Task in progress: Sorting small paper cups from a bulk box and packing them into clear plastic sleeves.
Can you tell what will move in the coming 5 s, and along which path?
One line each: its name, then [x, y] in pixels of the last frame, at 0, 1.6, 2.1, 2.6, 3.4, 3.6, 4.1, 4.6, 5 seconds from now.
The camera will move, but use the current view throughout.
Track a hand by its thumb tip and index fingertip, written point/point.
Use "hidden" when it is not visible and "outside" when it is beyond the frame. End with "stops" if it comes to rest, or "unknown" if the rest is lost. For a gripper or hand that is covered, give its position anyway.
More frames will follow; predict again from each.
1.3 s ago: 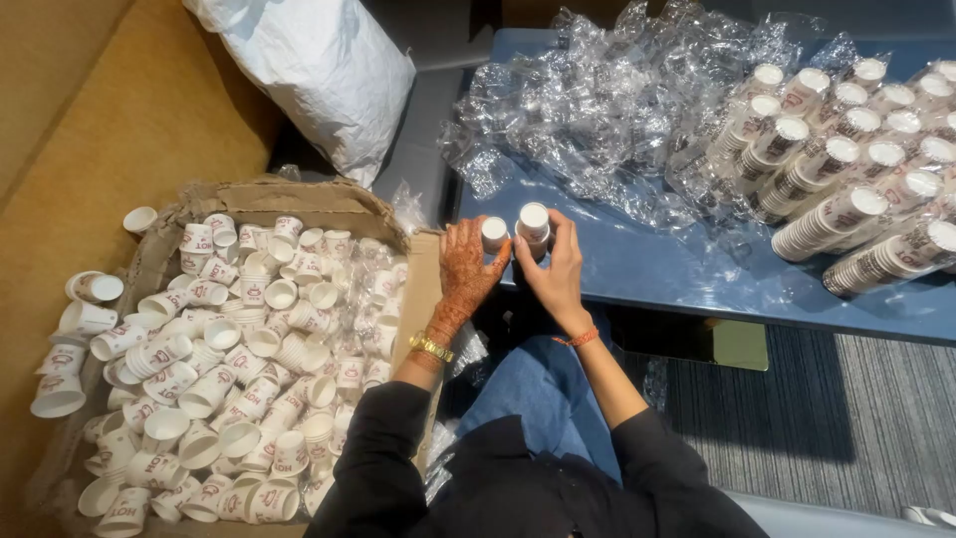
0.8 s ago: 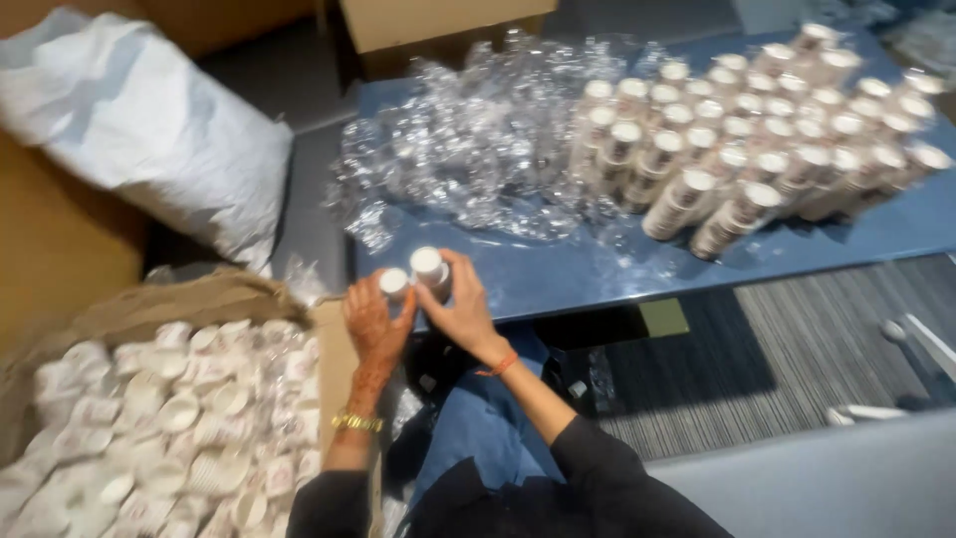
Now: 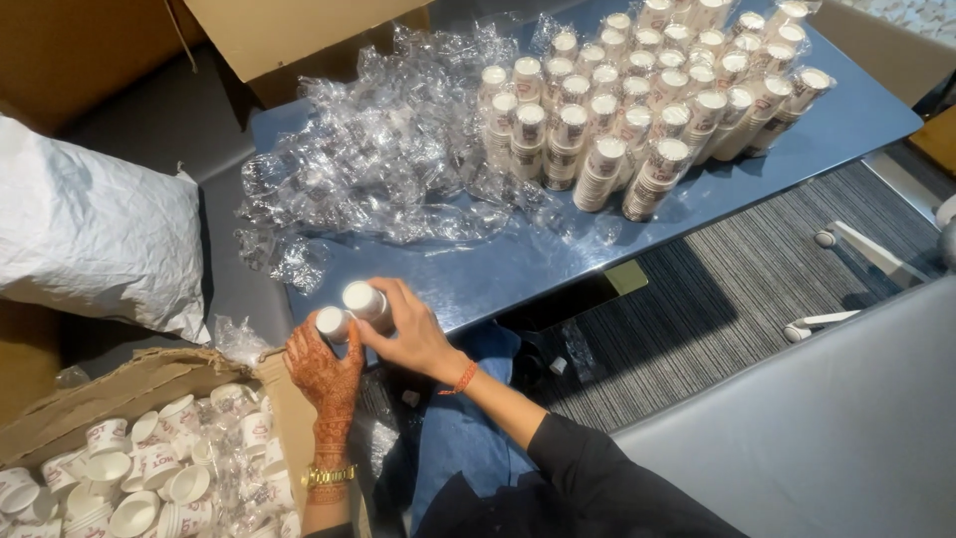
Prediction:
tall stack of white paper cups: [369, 306] [364, 341] stops
short stack of white paper cups: [333, 326] hidden hidden [366, 317] hidden hidden hidden hidden hidden
handful of white paper cups with red print: hidden hidden hidden hidden hidden hidden hidden [141, 531] outside
right hand: [360, 324]/[371, 283] [437, 416]/[438, 382] [433, 408]/[441, 398] [422, 416]/[431, 399] [421, 427]/[422, 414] [417, 426]/[419, 418] [418, 426]/[424, 421] [420, 426]/[427, 422] [411, 440]/[411, 432]

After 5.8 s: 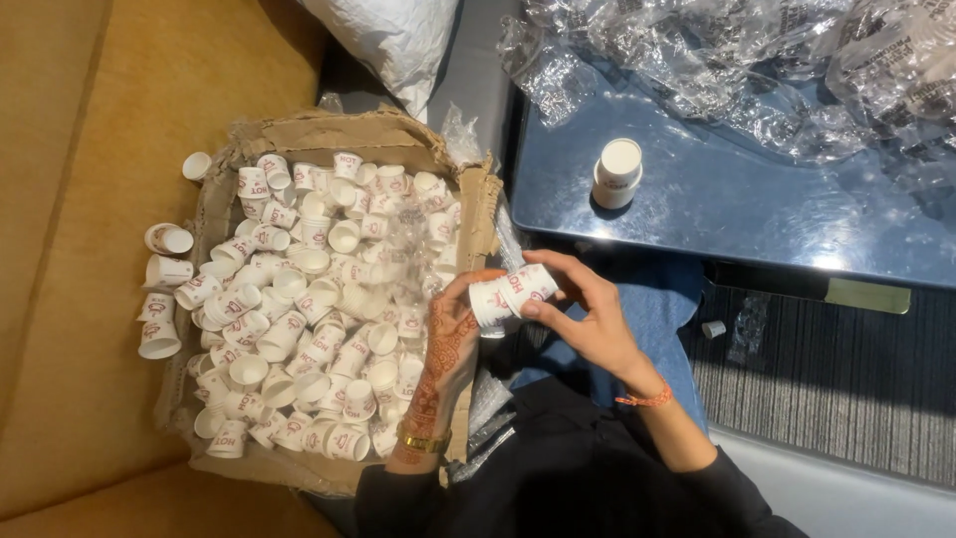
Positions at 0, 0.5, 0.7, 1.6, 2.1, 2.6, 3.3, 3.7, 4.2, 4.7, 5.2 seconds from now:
handful of white paper cups with red print: [497, 300] [494, 295] [506, 293] [496, 296] [502, 297] [501, 296] [531, 314] [609, 355] [577, 378] [576, 341] [544, 312]
white paper cup with red print: [532, 285] [617, 240] [650, 157] hidden hidden hidden hidden hidden hidden hidden hidden
white paper cup with red print: hidden hidden hidden [542, 265] [612, 157] hidden hidden hidden hidden hidden hidden
white paper cup with red print: hidden hidden hidden hidden hidden [515, 277] [655, 161] [734, 238] [616, 358] [624, 303] [611, 148]
left hand: [499, 301]/[500, 275] [490, 294]/[490, 273] [497, 295]/[497, 274] [504, 298]/[501, 273] [506, 296]/[502, 271] [499, 297]/[499, 276] [531, 306]/[541, 286] [600, 345]/[603, 339] [567, 366]/[572, 357] [571, 327]/[590, 316] [536, 295]/[549, 279]
right hand: [527, 307]/[527, 255] [594, 260]/[621, 206] [622, 182]/[695, 132] [530, 292]/[544, 240] [589, 176]/[616, 134] [516, 300]/[518, 249] [633, 177]/[678, 141] [720, 255]/[772, 228] [623, 357]/[617, 342] [629, 313]/[635, 279] [595, 164]/[630, 115]

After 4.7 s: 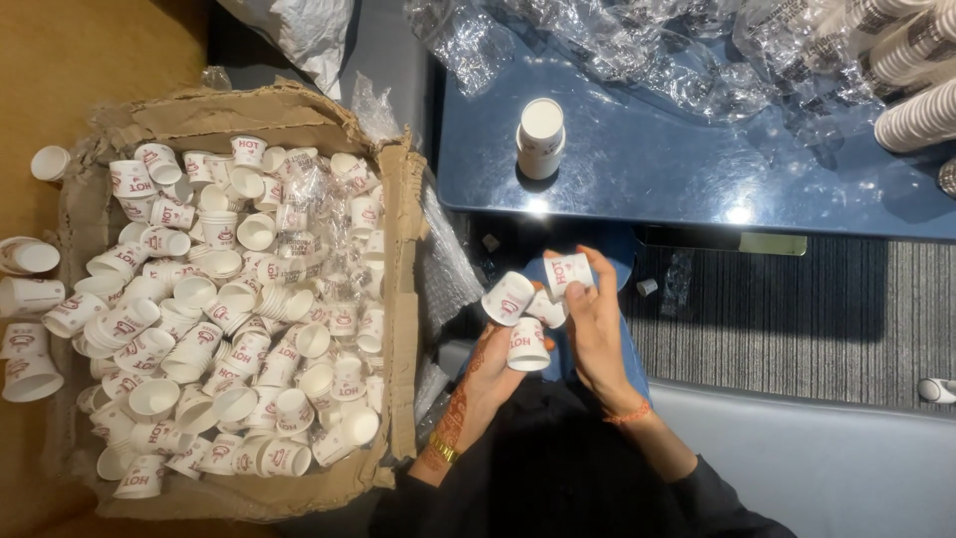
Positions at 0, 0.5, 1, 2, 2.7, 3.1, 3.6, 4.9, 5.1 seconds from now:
handful of white paper cups with red print: [523, 317] [489, 292] [491, 288] [502, 303] [506, 319] [492, 267] [530, 210] [532, 233] [535, 225]
white paper cup with red print: [568, 275] [544, 114] hidden hidden hidden hidden hidden hidden hidden
left hand: [517, 304]/[534, 290] [479, 275]/[491, 257] [482, 285]/[504, 271] [504, 290]/[506, 252] [484, 284]/[496, 268] [445, 244]/[466, 228] [516, 202]/[496, 170] [511, 228]/[514, 208] [498, 225]/[497, 204]
right hand: [574, 284]/[576, 250] [529, 132]/[561, 76] [515, 274]/[528, 221] [528, 165]/[584, 99] [521, 261]/[518, 242] [512, 288]/[514, 262] [538, 275]/[535, 251] [534, 257]/[550, 202] [555, 253]/[576, 200]

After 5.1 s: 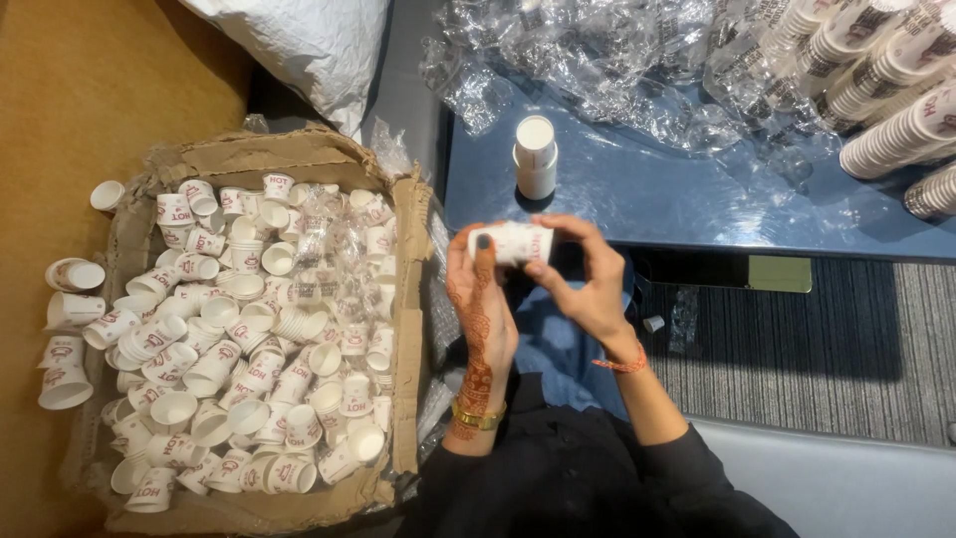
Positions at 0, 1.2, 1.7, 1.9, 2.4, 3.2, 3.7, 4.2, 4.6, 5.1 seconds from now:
handful of white paper cups with red print: [511, 244] [470, 199] hidden hidden hidden hidden hidden hidden hidden hidden
clear plastic sleeve: hidden hidden hidden hidden [459, 94] [387, 74] [507, 38] [506, 63] [508, 114] [542, 143]
left hand: [478, 245]/[480, 230] [502, 198]/[462, 181] [553, 151]/[514, 120] [523, 149]/[480, 108] [490, 147]/[485, 124] [459, 160]/[446, 157] [535, 163]/[529, 153] [507, 157]/[503, 146] [509, 187]/[504, 165] [505, 204]/[510, 178]
right hand: [528, 266]/[543, 220] [510, 191]/[550, 126] [522, 198]/[553, 129] [520, 204]/[555, 129] [518, 200]/[559, 129] [554, 201]/[597, 133] [564, 128]/[574, 105] [559, 151]/[559, 137] [555, 188]/[562, 185] [552, 205]/[567, 198]

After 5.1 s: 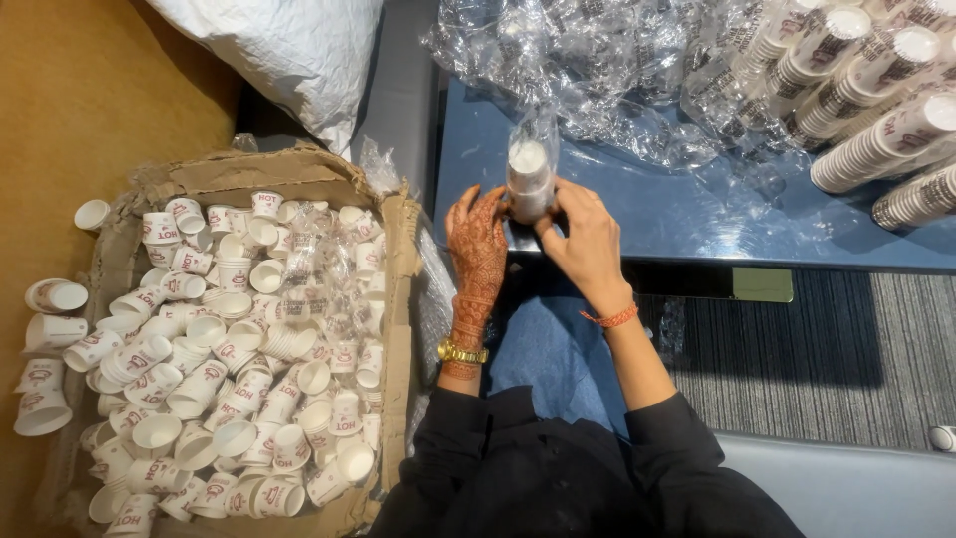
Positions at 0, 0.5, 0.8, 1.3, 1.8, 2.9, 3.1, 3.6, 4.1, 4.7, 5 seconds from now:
tall stack of white paper cups: [529, 182] [523, 178] [523, 179] [533, 174] [527, 169] [515, 182] [530, 170] [550, 160] [545, 167] [538, 169] [530, 162]
clear plastic sleeve: [532, 158] [524, 155] [525, 169] [531, 171] [528, 171] [512, 179] [528, 170] [548, 161] [545, 168] [537, 169] [529, 163]
left hand: [497, 217]/[501, 193] [552, 179]/[487, 126] [552, 202]/[504, 169] [541, 208]/[510, 176] [534, 204]/[495, 146] [517, 187]/[521, 184] [541, 215]/[529, 180] [528, 220]/[525, 198] [536, 251]/[539, 241] [549, 221]/[519, 177] [530, 210]/[527, 165]
right hand: [542, 217]/[557, 211] [544, 221]/[554, 198] [550, 223]/[555, 198] [507, 188]/[538, 139] [515, 206]/[533, 167] [535, 226]/[533, 178] [555, 214]/[554, 172] [563, 201]/[578, 188] [559, 204]/[575, 200] [558, 211]/[571, 204] [544, 218]/[553, 205]

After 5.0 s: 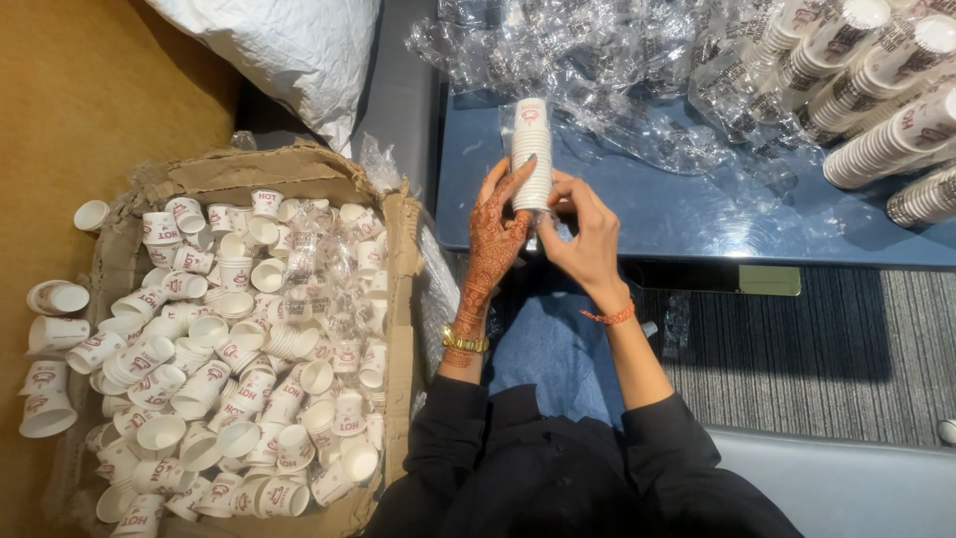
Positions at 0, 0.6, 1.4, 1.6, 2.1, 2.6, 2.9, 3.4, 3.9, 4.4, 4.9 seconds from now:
tall stack of white paper cups: [532, 155] [527, 160] [529, 166] [537, 166] [531, 160] [559, 195] [628, 214] outside outside outside outside
clear plastic sleeve: [530, 155] [526, 160] [528, 166] [536, 166] [531, 160] [559, 195] [628, 214] outside outside outside outside
left hand: [531, 204]/[528, 158] [531, 209]/[524, 165] [534, 208]/[522, 170] [539, 222]/[530, 172] [535, 216]/[493, 156] [551, 231]/[535, 176] [577, 248]/[556, 173] [586, 246]/[572, 185] [584, 245]/[573, 187] stops
right hand: [545, 212]/[555, 199] [542, 212]/[554, 205] [540, 215]/[556, 207] [548, 211]/[562, 209] [537, 223]/[556, 191] [532, 228]/[556, 186] [599, 240]/[647, 197] [937, 291]/outside outside outside outside

